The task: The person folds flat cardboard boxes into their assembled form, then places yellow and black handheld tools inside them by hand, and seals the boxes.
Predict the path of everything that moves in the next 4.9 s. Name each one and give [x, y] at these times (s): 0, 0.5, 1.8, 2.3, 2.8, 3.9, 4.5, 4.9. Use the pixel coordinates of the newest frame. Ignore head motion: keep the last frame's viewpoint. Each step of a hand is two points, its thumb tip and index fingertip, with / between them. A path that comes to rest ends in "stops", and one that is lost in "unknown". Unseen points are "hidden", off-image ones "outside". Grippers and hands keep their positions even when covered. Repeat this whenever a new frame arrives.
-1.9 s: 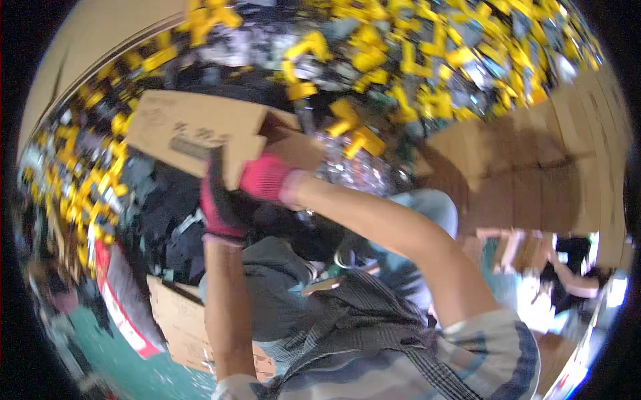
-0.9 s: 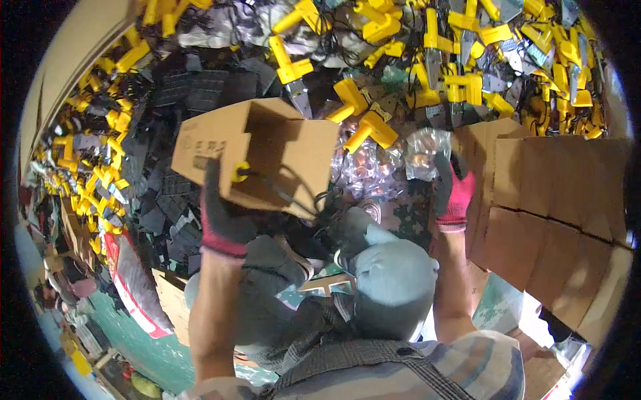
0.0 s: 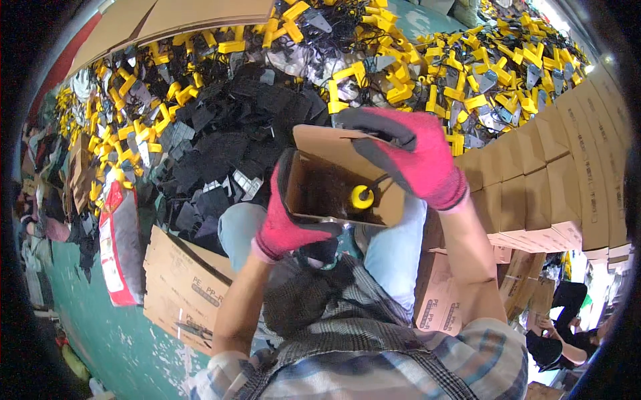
brown cardboard box: [344, 180] [356, 198] [353, 214] [351, 216] [346, 218] [338, 220] [351, 222] [346, 223]
yellow corded handheld tool: [362, 197] [380, 221] hidden hidden hidden hidden hidden hidden
left hand: [326, 232]/[275, 161] [325, 258]/[258, 183] [328, 208]/[316, 166] [299, 221]/[299, 185] [306, 207]/[310, 187] [326, 244]/[315, 217] [333, 241]/[310, 214] [328, 248]/[318, 225]
right hand: [373, 142]/[361, 117] [422, 160]/[407, 152] [406, 227]/[405, 201] [414, 194]/[427, 157] [404, 199]/[407, 177] [369, 240]/[360, 213] [409, 234]/[410, 215] [399, 240]/[400, 213]

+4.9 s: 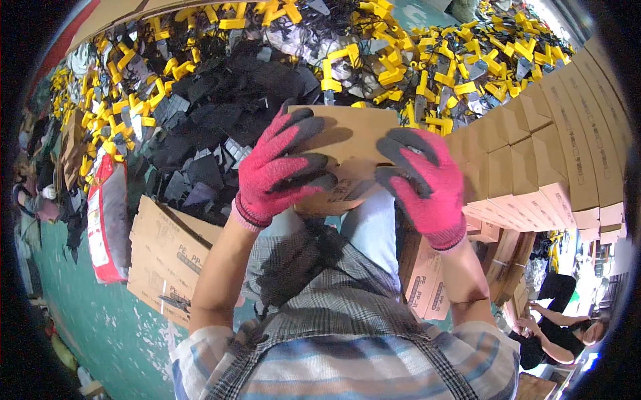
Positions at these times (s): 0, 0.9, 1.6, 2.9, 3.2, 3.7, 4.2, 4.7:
brown cardboard box: [340, 157] [343, 153] [343, 153] [426, 248] [429, 297] [437, 278] hidden hidden
brown cardboard box: [172, 260] [172, 260] [172, 260] [172, 260] [172, 260] [172, 260] [185, 266] [166, 159]
left hand: [321, 187]/[313, 155] [317, 165]/[302, 142] [333, 173]/[313, 148] [341, 89]/[340, 65] [355, 138]/[358, 128] [182, 173]/[172, 166] [198, 285]/[186, 296] [177, 250]/[165, 241]
right hand: [392, 179]/[393, 147] [403, 159]/[405, 131] [373, 170]/[364, 143] [480, 312]/[464, 315] [428, 341]/[419, 330] [439, 318]/[431, 311] [450, 190]/[456, 176] [271, 97]/[279, 62]

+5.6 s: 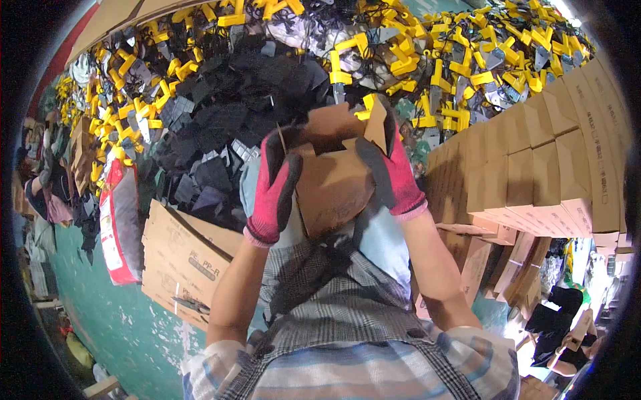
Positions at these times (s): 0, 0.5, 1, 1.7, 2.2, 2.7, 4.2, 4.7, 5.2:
brown cardboard box: [333, 170] [338, 179] [343, 190] [347, 211] [439, 157] [245, 41] [250, 65] [225, 67] [195, 79]
yellow corded handheld tool: hidden [383, 133] [383, 133] [383, 133] [383, 133] [369, 97] [379, 122] outside outside
left hand: [296, 153]/[291, 122] [313, 187]/[297, 137] [314, 188]/[316, 165] [333, 250]/[293, 167] [387, 138]/[355, 77] [252, 62]/[209, 53] [234, 65]/[244, 66] [210, 74]/[224, 71] [194, 83]/[204, 79]
right hand: [367, 146]/[378, 118] [364, 178]/[380, 141] [368, 177]/[369, 154] [371, 183]/[371, 168] [481, 161]/[456, 127] [331, 85]/[333, 80] [374, 124]/[371, 126] [443, 8]/outside outside

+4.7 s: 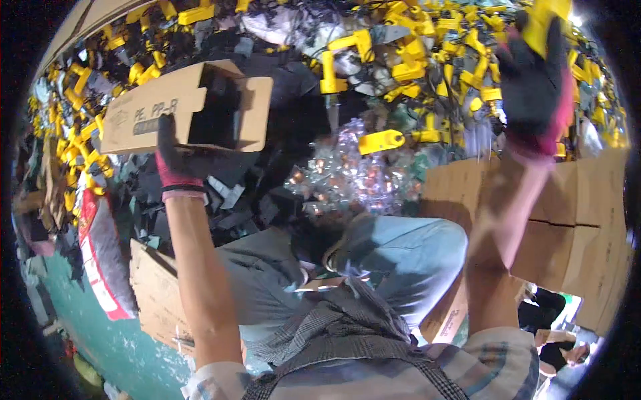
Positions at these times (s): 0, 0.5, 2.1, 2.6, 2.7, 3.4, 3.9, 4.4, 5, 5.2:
brown cardboard box: [185, 110] [153, 129] [317, 154] [346, 133] [357, 126] [403, 289] [373, 301] [350, 286] [372, 336] [363, 308]
yellow corded handheld tool: [544, 25] outside [259, 159] [283, 158] [310, 152] [372, 246] [369, 240] [359, 232] [376, 229] [382, 228]
clear bag of metal parts: hidden hidden hidden [413, 179] [450, 159] hidden hidden hidden hidden hidden
left hand: [168, 111]/[189, 98] [150, 126]/[164, 111] [291, 130]/[300, 131] [330, 135]/[323, 126] [337, 129]/[339, 128] [311, 276]/[250, 242] [344, 362]/[238, 277] [314, 336]/[248, 300] [359, 334]/[331, 277] [325, 319]/[276, 283]
right hand: [523, 59]/[522, 33] [531, 8]/outside [438, 133]/[427, 125] [420, 176]/[425, 173] [458, 161]/[463, 156] [448, 256]/[452, 223] unknown

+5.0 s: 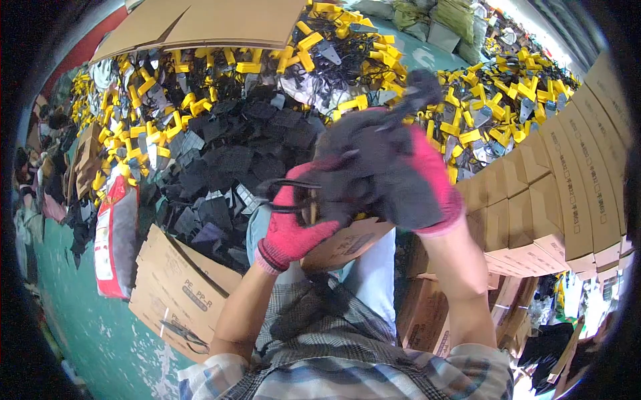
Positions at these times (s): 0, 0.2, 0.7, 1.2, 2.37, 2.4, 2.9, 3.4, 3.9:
brown cardboard box: [346, 235] [338, 204] [337, 202] [338, 209] [346, 222] [345, 222] [338, 222] [335, 225] [339, 228]
left hand: [336, 228]/[319, 172] [313, 217]/[289, 171] [320, 217]/[323, 183] [322, 218]/[314, 163] [315, 230]/[308, 201] [312, 227]/[311, 203] [326, 241]/[312, 213] [314, 252]/[307, 231] [332, 250]/[321, 216]
right hand: [395, 130]/[365, 121] [387, 169]/[376, 154] [396, 195]/[388, 168] [366, 199]/[359, 175] [401, 211]/[400, 184] [398, 209]/[400, 181] [380, 233]/[379, 217] [384, 242]/[378, 221] [367, 252]/[361, 234]

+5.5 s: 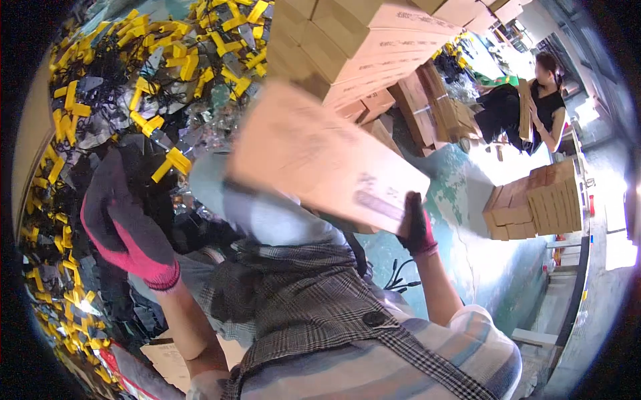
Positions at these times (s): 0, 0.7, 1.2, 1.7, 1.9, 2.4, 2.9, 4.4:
brown cardboard box: [325, 160] [358, 184] [350, 180] stops
brown cardboard box: [178, 362] [178, 362] [209, 361] [170, 355] [78, 320] [151, 225] [153, 237] [142, 74]
left hand: [115, 206]/[106, 173] [133, 300]/[125, 295] [221, 350]/[221, 375] [210, 381]/[203, 383] [151, 340]/[136, 345] [134, 237]/[112, 235] [151, 248]/[119, 238] [162, 170]/[119, 162]
right hand: [397, 205]/[395, 192] [394, 217]/[379, 214] [381, 142]/[380, 139] [121, 259]/[95, 233] [66, 251]/[53, 233] [186, 183]/[168, 151] [172, 195]/[153, 170] [184, 39]/[171, 43]

